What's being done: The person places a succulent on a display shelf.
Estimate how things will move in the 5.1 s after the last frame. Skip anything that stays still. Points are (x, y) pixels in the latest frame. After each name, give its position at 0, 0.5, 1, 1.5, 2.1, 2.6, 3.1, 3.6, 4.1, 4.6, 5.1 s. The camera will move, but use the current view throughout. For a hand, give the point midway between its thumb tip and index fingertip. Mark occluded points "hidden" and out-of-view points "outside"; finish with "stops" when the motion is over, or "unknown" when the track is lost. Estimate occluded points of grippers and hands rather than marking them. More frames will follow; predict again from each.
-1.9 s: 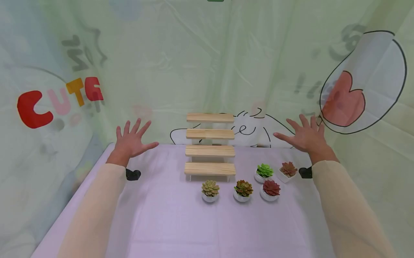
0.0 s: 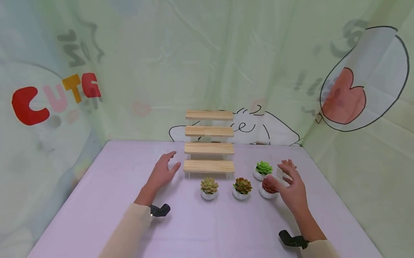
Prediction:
dark red succulent in round white pot: (268, 188) (268, 188) (270, 187) (270, 188) (269, 186) (267, 183) (260, 173) (245, 161) (230, 148) (217, 134) (206, 120)
left hand: (187, 157) (195, 160) (198, 161) stops
right hand: (282, 169) (279, 180) (276, 184) (276, 186) (275, 184) (274, 180) (267, 171) (253, 159) (237, 146) (224, 132) (214, 119)

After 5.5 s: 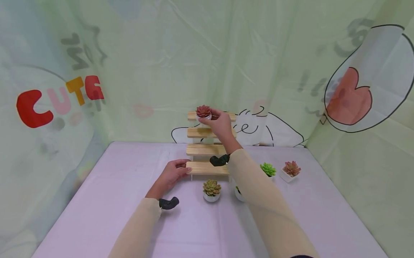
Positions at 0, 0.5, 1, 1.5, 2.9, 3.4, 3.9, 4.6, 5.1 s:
right hand: (213, 113) (210, 110) (209, 108) (210, 109) (239, 135) (255, 149) (289, 162) (309, 165) (300, 169)

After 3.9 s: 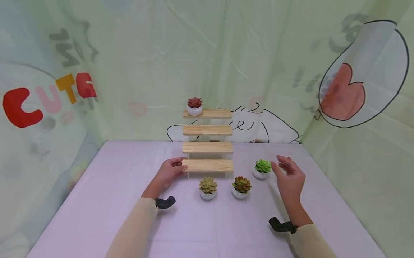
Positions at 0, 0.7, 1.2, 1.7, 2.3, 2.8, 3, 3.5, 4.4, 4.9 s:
pink succulent in square white pot: (286, 167) (286, 167) (286, 166) (285, 166) (286, 167) (286, 167) (285, 167) (285, 167) (286, 155) (277, 145)
right hand: (284, 158) (304, 161) (295, 165) (294, 166) (295, 166) (294, 167) (295, 167) (295, 166) (295, 155) (287, 145)

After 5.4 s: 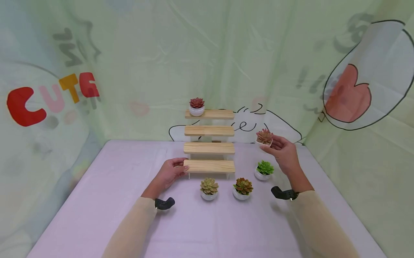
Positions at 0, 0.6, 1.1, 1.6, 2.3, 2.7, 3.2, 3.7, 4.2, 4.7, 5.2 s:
pink succulent in square white pot: (264, 138) (246, 129) (237, 118) (229, 108) (223, 106) stops
right hand: (275, 140) (258, 131) (248, 119) (240, 110) (235, 106) (234, 105) (235, 105) (242, 107) (251, 119) (261, 137) (272, 153)

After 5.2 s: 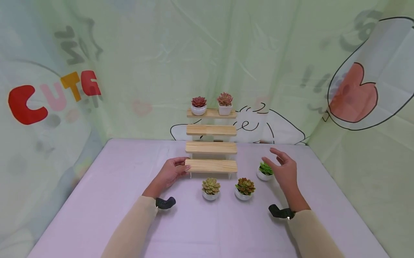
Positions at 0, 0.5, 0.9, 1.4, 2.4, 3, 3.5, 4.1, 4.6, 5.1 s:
bright green succulent in round white pot: (265, 171) (267, 170) (267, 170) (267, 171) (267, 171) (266, 170) (268, 167) (258, 157) (247, 151) (237, 147)
right hand: (275, 153) (273, 165) (274, 169) (275, 170) (274, 170) (273, 170) (273, 165) (264, 156) (252, 150) (242, 147)

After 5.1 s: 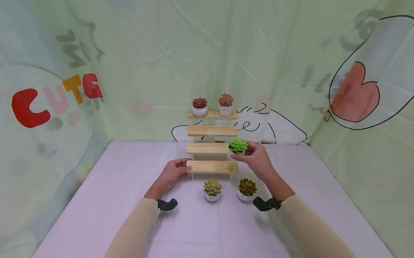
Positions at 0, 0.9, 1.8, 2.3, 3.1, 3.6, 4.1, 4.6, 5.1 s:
bright green succulent in round white pot: (238, 148) (217, 136) (207, 126) (204, 123) stops
right hand: (243, 148) (223, 136) (213, 127) (211, 125) (209, 125) (214, 127) (228, 133) (242, 147) (250, 163)

